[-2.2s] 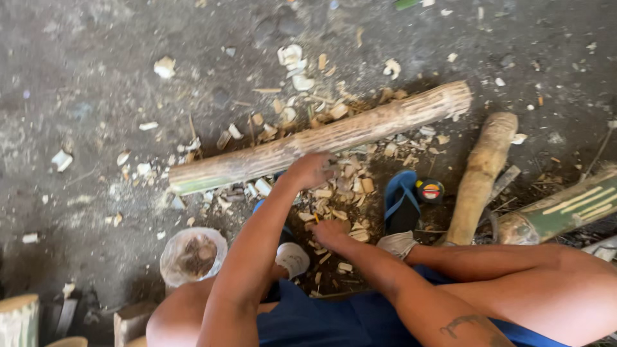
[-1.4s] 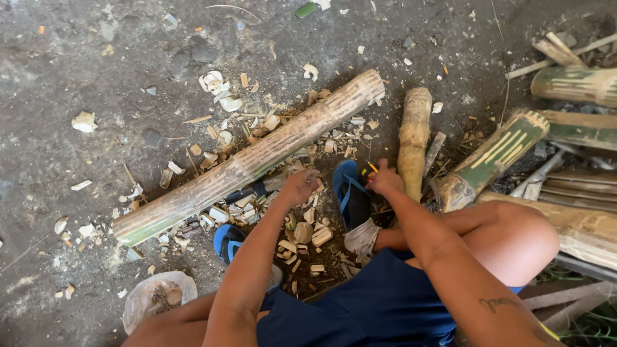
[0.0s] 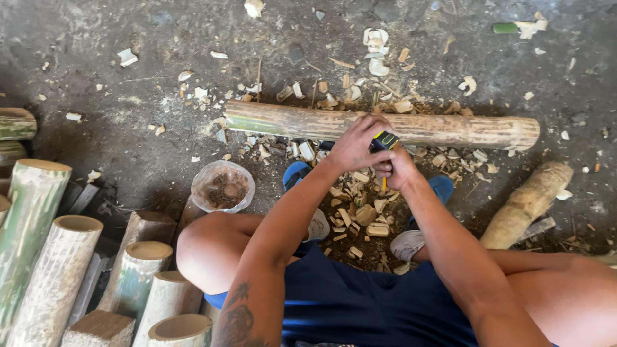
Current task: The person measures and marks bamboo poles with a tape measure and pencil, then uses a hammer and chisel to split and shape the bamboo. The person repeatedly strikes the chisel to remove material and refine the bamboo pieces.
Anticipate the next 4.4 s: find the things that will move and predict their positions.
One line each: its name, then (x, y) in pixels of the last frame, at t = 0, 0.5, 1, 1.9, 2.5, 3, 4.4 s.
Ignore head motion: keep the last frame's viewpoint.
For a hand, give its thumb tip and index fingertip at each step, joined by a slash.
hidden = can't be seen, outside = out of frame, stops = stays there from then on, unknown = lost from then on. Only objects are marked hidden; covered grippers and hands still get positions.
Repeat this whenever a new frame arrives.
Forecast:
black and yellow tape measure: (384, 143) (350, 155) (348, 133) (309, 123) (206, 108) (309, 113) (366, 117)
yellow pencil: (384, 181) (385, 142) (478, 153) (365, 141) (316, 132) (400, 126) (406, 134)
left hand: (394, 154)/(388, 132) (371, 157)/(355, 141) (360, 130)/(353, 131) (324, 119)/(318, 122) (223, 106)/(216, 113) (326, 119)/(319, 108) (369, 124)/(359, 113)
right hand: (384, 137)/(374, 149) (371, 156)/(379, 152) (478, 135)/(476, 142) (359, 124)/(358, 131) (305, 121)/(306, 126) (411, 113)/(393, 124) (390, 129)/(392, 131)

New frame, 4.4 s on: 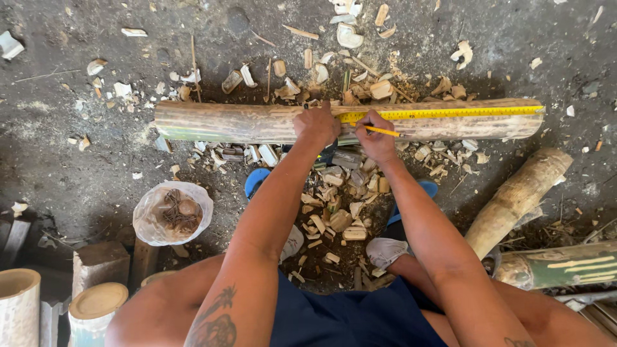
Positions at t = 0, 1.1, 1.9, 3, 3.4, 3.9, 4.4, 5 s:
black and yellow tape measure: (328, 125) (307, 136) (332, 132) (334, 135) (332, 135) (333, 128) (325, 129) (218, 129)
yellow pencil: (381, 131) (406, 115) (414, 116) (468, 99) (467, 101) (411, 117) (352, 129) (360, 131)
left hand: (336, 122)/(324, 105) (320, 128)/(307, 117) (341, 127)/(325, 121) (341, 127)/(324, 119) (340, 127)/(322, 119) (342, 127)/(326, 118) (336, 125)/(320, 116) (242, 123)/(225, 113)
right hand: (361, 125)/(363, 127) (381, 118)/(381, 125) (391, 116)/(386, 125) (430, 115)/(439, 116) (430, 118)/(435, 121) (393, 108)/(389, 105) (352, 118)/(359, 112) (360, 117)/(368, 113)

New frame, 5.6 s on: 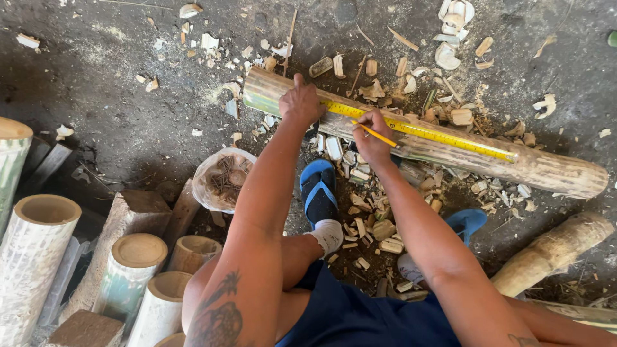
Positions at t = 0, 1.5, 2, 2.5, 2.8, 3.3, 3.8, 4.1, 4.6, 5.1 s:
black and yellow tape measure: (310, 108) (298, 196) (278, 231) (278, 231) (278, 231) hidden hidden hidden hidden hidden
yellow pencil: (376, 135) (371, 161) (350, 213) (350, 213) hidden hidden hidden hidden hidden hidden
left hand: (324, 110)/(309, 97) (311, 163)/(309, 161) (330, 139)/(327, 128) (352, 72)/(351, 67) (279, 23)/(278, 26) outside unknown
right hand: (358, 122)/(363, 120) (365, 181)/(371, 181) (345, 135)/(349, 127) (356, 86)/(349, 84) (291, 52)/(301, 72) outside unknown

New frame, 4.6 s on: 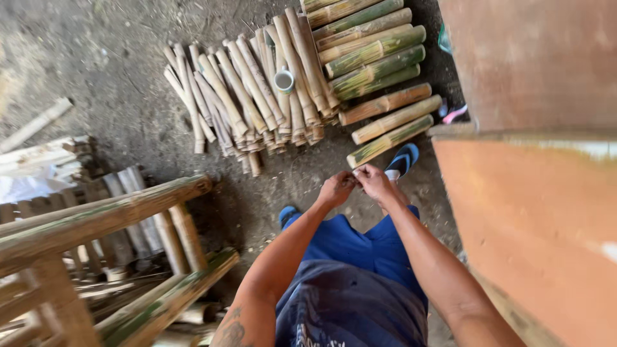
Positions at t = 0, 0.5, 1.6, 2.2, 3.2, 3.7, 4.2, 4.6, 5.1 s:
tan bamboo segment with dark green patches: (379, 72) (381, 70) (396, 80) stops
plain tan bamboo segment: (364, 42) (364, 42) (364, 42) (377, 61) (390, 53) stops
orange-tan bamboo segment: (364, 29) (364, 29) (364, 29) (364, 29) (368, 31) (389, 38) (406, 60) (397, 65) (383, 64)
slim green bamboo segment: (357, 17) (357, 17) (357, 17) (357, 17) (358, 13) (366, 31) (368, 51) (365, 61) (366, 63)
left hand: (353, 182)/(351, 179) (348, 90)/(346, 79) (353, 65)/(349, 48) (345, 47)/(332, 30) (337, 33)/(327, 18) (362, 51)/(361, 66) (368, 71)/(363, 77) (364, 70)/(364, 78) (368, 71)/(370, 79)
right hand: (356, 171)/(355, 175) (356, 84)/(355, 71) (367, 79)/(368, 79) (356, 58)/(363, 58) (363, 27)/(363, 30) (405, 32)/(383, 29) (418, 55)/(398, 57) (412, 66)/(390, 65) (389, 69)/(379, 70)

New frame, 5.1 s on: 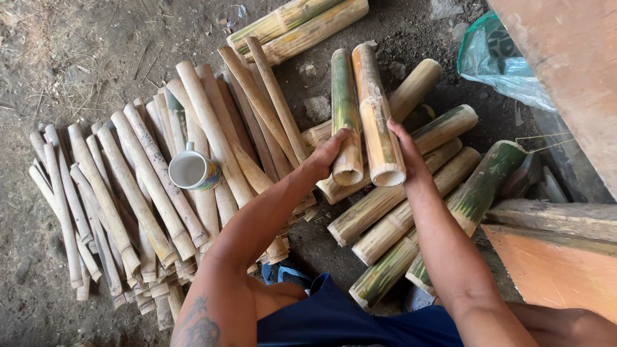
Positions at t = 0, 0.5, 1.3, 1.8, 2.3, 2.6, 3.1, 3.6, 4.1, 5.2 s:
orange-tan bamboo segment: (377, 114) (370, 109) (360, 70) (360, 76) (374, 87) (364, 99) (286, 157) (333, 227) outside hidden
slim green bamboo segment: (345, 116) (333, 99) outside outside outside outside outside outside outside hidden
yellowish bamboo segment: (310, 33) (310, 33) (310, 33) (331, 42) (333, 38) (317, 107) (212, 187) (267, 239) outside hidden
left hand: (351, 129)/(358, 139) (341, 138)/(319, 118) (317, 86)/(307, 73) (304, 79)/(298, 50) (334, 34)/(330, 49) (321, 113)/(326, 125) (248, 169)/(289, 192) (285, 228)/(310, 229) outside/(337, 304) unknown
right hand: (390, 121)/(370, 124) (371, 130)/(377, 120) (344, 106)/(375, 95) (344, 113)/(374, 102) (376, 118)/(369, 111) (389, 139)/(353, 148) (331, 181)/(306, 201) (351, 255)/(345, 233) outside unknown

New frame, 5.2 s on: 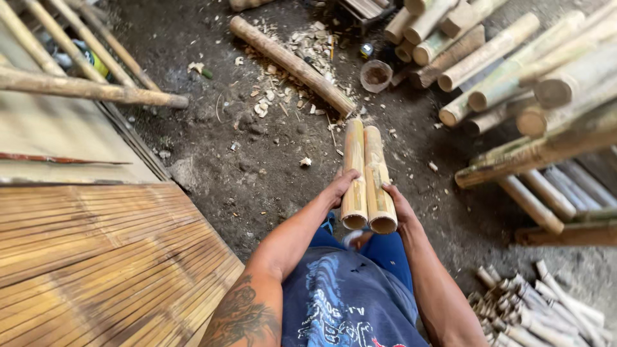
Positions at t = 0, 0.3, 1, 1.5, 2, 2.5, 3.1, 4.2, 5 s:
orange-tan bamboo segment: (378, 178) (361, 116) (274, 14) outside (225, 7) (264, 90) (276, 111) (271, 92) (272, 94)
yellowish bamboo segment: (354, 173) (338, 119) (266, 37) (213, 8) (237, 16) (277, 97) (285, 120) (284, 100) (284, 100)
left hand: (358, 174)/(352, 168) (343, 118)/(340, 118) (267, 38)/(280, 41) (222, 12)/(224, 6) (247, 6)/(250, 16) (281, 80)/(293, 100) (292, 114)/(296, 121) (306, 78)/(299, 92) (324, 73)/(306, 86)
right hand: (384, 185)/(367, 188) (368, 116)/(355, 126) (276, 8)/(282, 29) outside outside/(234, 4) (277, 73)/(260, 81) (285, 100)/(274, 107) (287, 78)/(271, 81) (290, 80)/(272, 81)

